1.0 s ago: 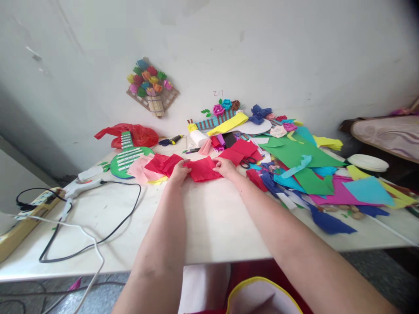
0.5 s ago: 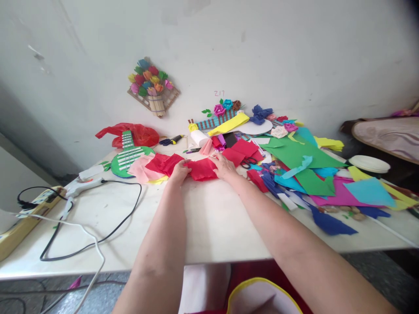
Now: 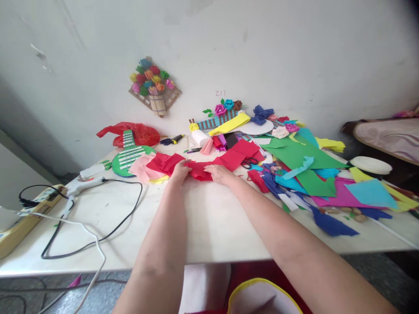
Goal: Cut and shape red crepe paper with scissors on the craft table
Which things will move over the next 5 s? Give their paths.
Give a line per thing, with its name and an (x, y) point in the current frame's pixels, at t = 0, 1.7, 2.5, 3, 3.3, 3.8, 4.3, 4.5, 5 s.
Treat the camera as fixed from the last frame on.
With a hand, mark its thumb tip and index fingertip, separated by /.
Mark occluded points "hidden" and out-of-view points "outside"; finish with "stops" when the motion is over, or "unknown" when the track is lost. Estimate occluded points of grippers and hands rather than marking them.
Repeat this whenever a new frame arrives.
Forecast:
left hand: (194, 169)/(192, 160) (199, 166)/(193, 168) (195, 167)/(192, 168) (193, 166)/(192, 165) (196, 166)/(192, 165) (203, 164)/(196, 168) (198, 165)/(196, 168) (196, 165)/(195, 167) (194, 165)/(194, 166)
right hand: (212, 173)/(203, 170) (198, 179)/(197, 169) (197, 178)/(200, 167) unknown

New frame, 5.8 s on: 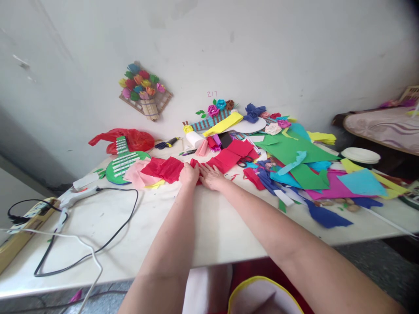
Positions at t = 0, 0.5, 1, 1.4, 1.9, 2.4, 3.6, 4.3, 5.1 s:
right hand: (199, 176)/(199, 167) (199, 176)/(200, 167) (197, 176)/(200, 167) (197, 177)/(200, 168) (196, 176)/(202, 167) (205, 167)/(207, 159) (199, 178)/(199, 169) stops

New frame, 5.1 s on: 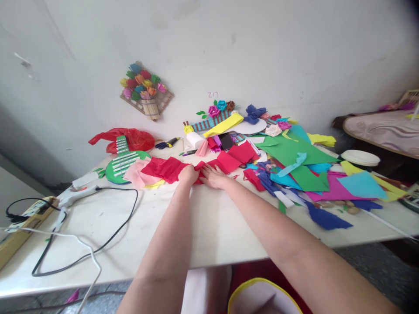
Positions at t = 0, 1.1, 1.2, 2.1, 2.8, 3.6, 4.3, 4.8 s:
red crepe paper strip: (213, 165) (213, 165) (213, 164) (209, 160) stops
black-handled scissors: (242, 164) hidden hidden hidden hidden (238, 158) (237, 159) (239, 153)
left hand: (199, 170)/(195, 171) (196, 167)/(194, 167) (196, 166)/(194, 166) (193, 162)/(191, 163) (192, 161)/(190, 162) unknown
right hand: (200, 178)/(201, 169) (239, 161)/(241, 158) (238, 162)/(240, 159) (240, 163)/(238, 159) (232, 160)/(231, 153) (244, 159)/(244, 157) (241, 160)/(242, 157) (241, 158)/(244, 156)

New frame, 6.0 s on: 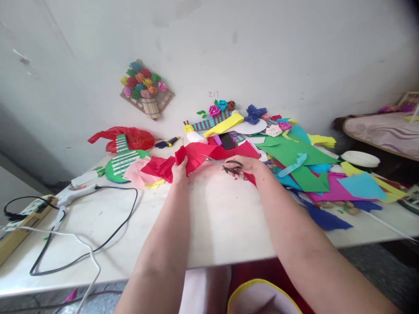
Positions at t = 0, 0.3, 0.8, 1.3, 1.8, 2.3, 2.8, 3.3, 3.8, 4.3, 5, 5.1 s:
black-handled scissors: (224, 165) (221, 168) (218, 169) (212, 167) (209, 167) (206, 167) stops
right hand: (224, 167)/(225, 172) (222, 171)/(223, 176) (219, 170)/(220, 177) (215, 167)/(213, 174) (209, 166)/(209, 173) (207, 167)/(207, 174) stops

